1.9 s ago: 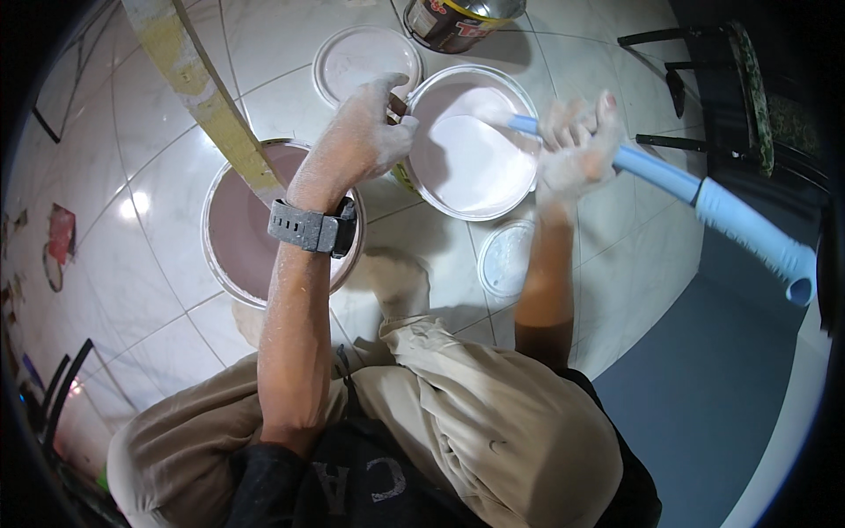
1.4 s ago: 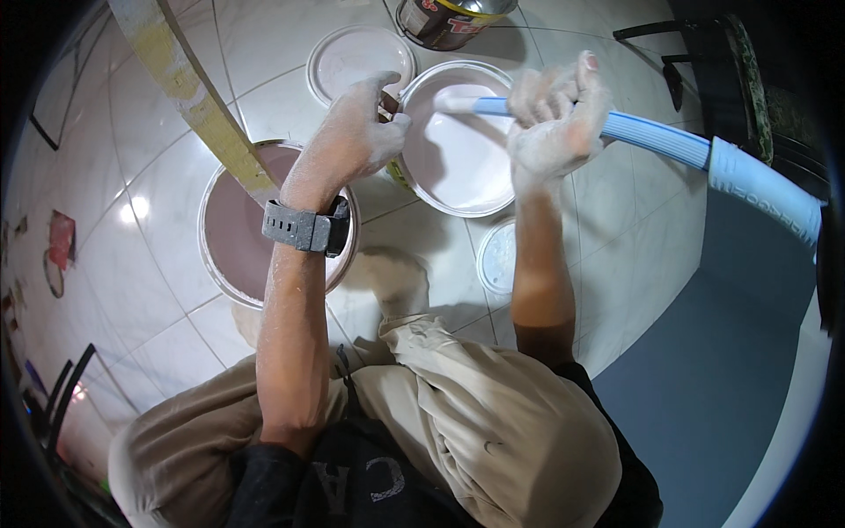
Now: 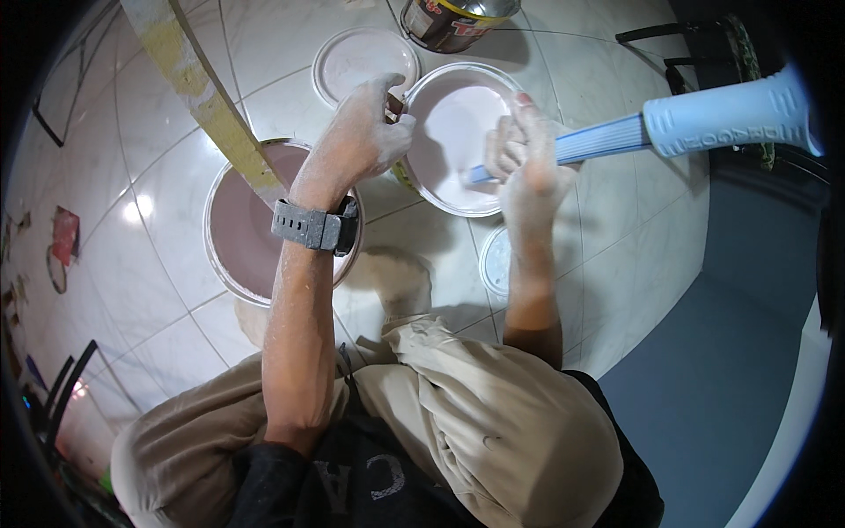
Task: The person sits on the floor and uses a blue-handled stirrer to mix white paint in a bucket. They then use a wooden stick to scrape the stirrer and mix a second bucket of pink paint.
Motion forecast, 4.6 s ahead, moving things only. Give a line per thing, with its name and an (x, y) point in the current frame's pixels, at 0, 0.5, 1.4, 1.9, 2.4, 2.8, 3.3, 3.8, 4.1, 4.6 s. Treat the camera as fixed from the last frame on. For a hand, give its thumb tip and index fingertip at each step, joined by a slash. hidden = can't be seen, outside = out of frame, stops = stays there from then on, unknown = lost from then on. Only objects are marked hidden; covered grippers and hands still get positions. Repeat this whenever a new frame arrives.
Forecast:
blue-handled stirring pole: (607, 137) (597, 125) (640, 176) (681, 191) (742, 233) (762, 258) (714, 223) (621, 104) (620, 133) (631, 189)
left hand: (406, 117)/(397, 83) (407, 116)/(399, 79) (410, 118)/(398, 84) (409, 115)/(400, 81) (408, 117)/(405, 95) (412, 116)/(405, 82) (411, 118)/(405, 82) (411, 119)/(406, 86) (411, 119)/(404, 86) (412, 119)/(405, 106)
right hand: (535, 93)/(534, 147) (523, 88)/(531, 142) (597, 114)/(589, 165) (807, 225)/(779, 276) unknown

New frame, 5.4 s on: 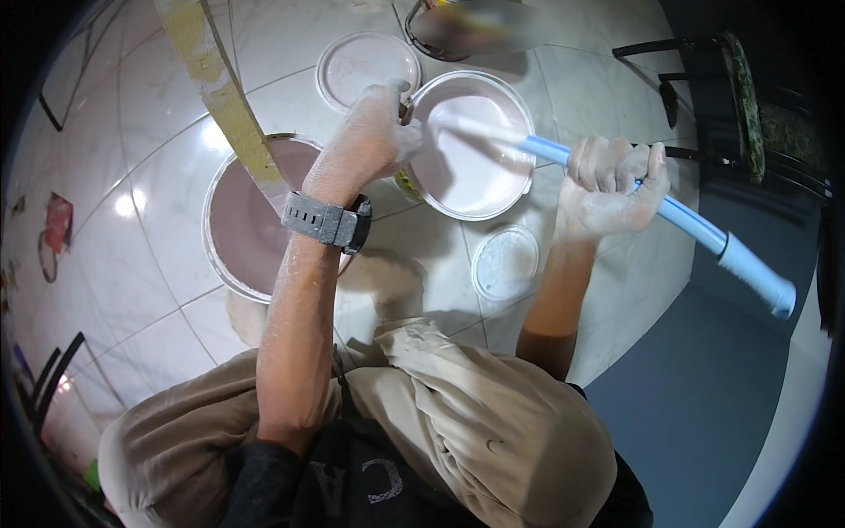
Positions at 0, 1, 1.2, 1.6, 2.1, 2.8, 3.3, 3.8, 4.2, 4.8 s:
blue-handled stirring pole: (614, 174) (608, 177) (608, 173) (607, 180) (605, 183) (607, 182) (607, 183) (616, 172) (618, 177) (627, 146)
right hand: (646, 143)/(623, 185) (622, 141)/(603, 173) (623, 142)/(600, 173) (612, 142)/(592, 171) (615, 145)/(594, 174) (615, 142)/(595, 175) (610, 140)/(592, 173) (614, 135)/(595, 171) (610, 122)/(591, 164) (606, 108)/(595, 152)

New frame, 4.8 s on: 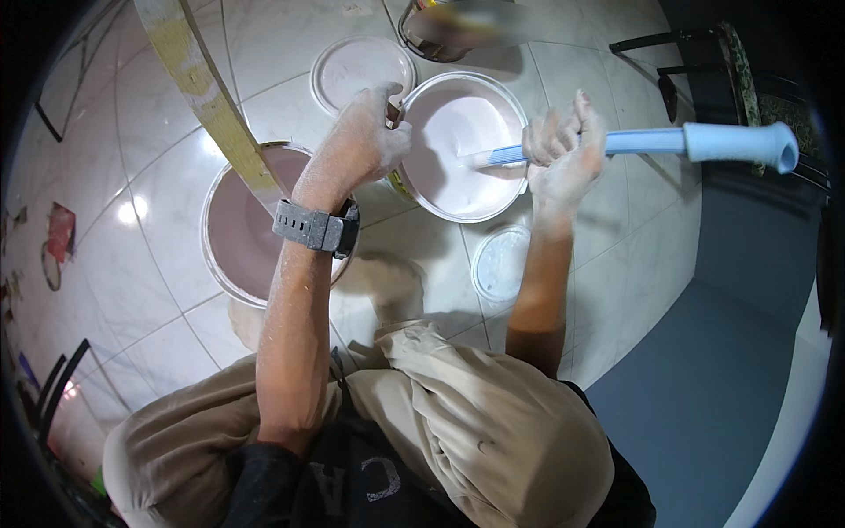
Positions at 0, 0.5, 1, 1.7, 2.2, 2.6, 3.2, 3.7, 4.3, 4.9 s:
blue-handled stirring pole: (621, 141) (630, 206) (633, 166) (597, 181) (597, 194) (632, 185) (628, 186) (648, 154) (630, 175) (668, 180)
right hand: (597, 103)/(588, 149) (576, 129)/(572, 187) (574, 103)/(572, 154) (536, 115)/(542, 169) (536, 130)/(533, 181) (599, 130)/(587, 165) (587, 126)/(576, 166) (603, 91)/(591, 133) (598, 119)/(586, 154) (802, 186)/(772, 248)

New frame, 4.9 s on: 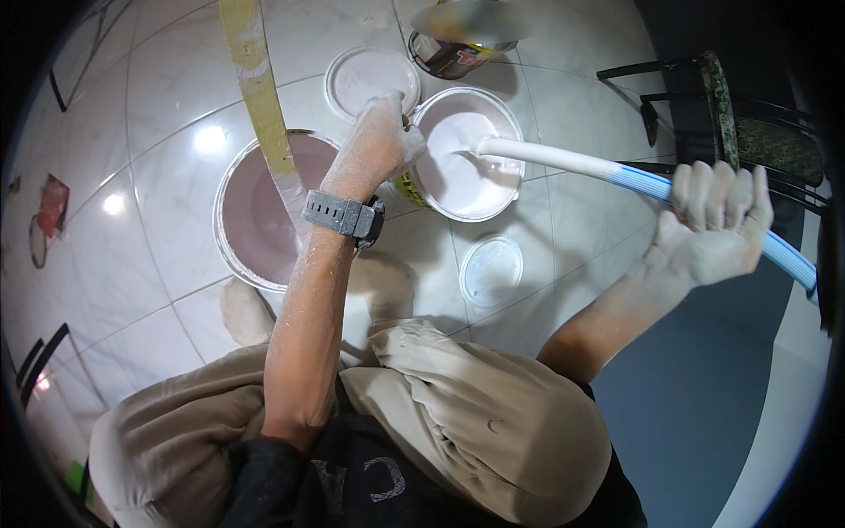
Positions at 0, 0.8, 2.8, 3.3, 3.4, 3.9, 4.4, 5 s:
blue-handled stirring pole: (647, 182) (783, 260) (667, 214) (664, 226) (662, 225) (666, 233) (679, 230) (662, 242)
long yellowish wooden stick: (257, 87) (257, 87) (257, 87) (226, 42) (226, 40) (172, 23) (220, 2) (227, 24)
left hand: (408, 127)/(395, 100) (428, 80)/(421, 66) (205, 102)/(238, 121) (293, 63)/(303, 76) (287, 46)/(297, 61) (239, 9)/outside (276, 30)/(301, 13) (268, 32)/(288, 20)

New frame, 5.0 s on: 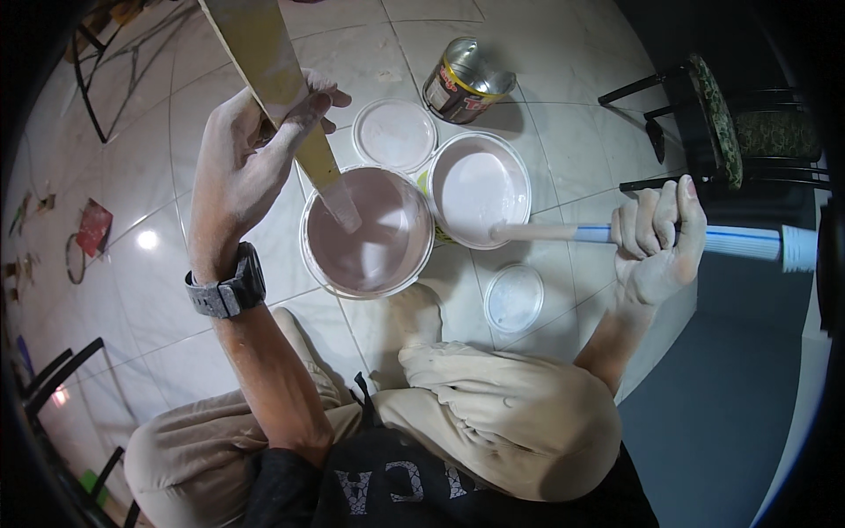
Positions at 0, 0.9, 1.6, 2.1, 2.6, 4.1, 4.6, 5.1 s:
blue-handled stirring pole: (634, 235) (489, 172) (474, 178) (464, 188) (460, 232) (484, 241) (493, 229) (470, 234)
long yellowish wooden stick: (284, 92) (298, 112) (264, 119) (291, 144) (269, 145) (232, 154) (251, 158) (242, 157)
left hand: (316, 102)/(328, 91) (327, 121)/(332, 109) (341, 94)/(337, 130) (348, 108)/(336, 169) (318, 103)/(323, 159) (299, 110)/(291, 169) (304, 116)/(310, 169) (312, 115)/(315, 166)
right hand: (693, 181)/(677, 238) (429, 139)/(448, 196) (409, 140)/(439, 196) (410, 151)/(437, 214) (392, 199)/(423, 258) (441, 194)/(465, 249) (436, 183)/(453, 245) (402, 184)/(435, 238)

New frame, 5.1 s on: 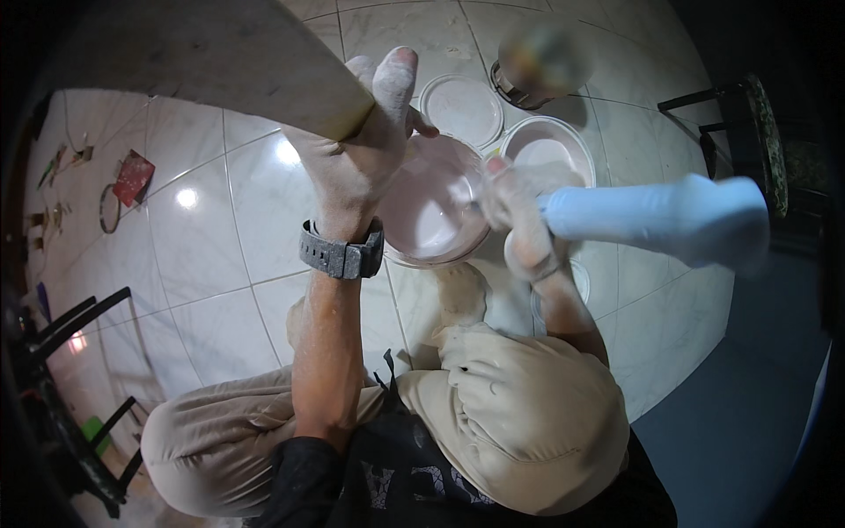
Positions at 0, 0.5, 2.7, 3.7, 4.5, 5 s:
blue-handled stirring pole: (554, 213) (547, 200) (543, 204) (523, 220) (557, 175) (556, 206)
long yellowish wooden stick: (317, 99) (364, 71) (422, 23) (429, 27) (431, 28) (438, 20)
left hand: (408, 60)/(403, 116) (438, 47)/(422, 93) (474, 41)/(476, 48) (478, 40)/(481, 48) (477, 42)/(479, 50) (484, 34)/(483, 43)
right hand: (491, 150)/(516, 213) (487, 157)/(508, 218) (491, 153)/(516, 218) (471, 157)/(493, 214) (488, 133)/(510, 194) (513, 150)/(542, 217)

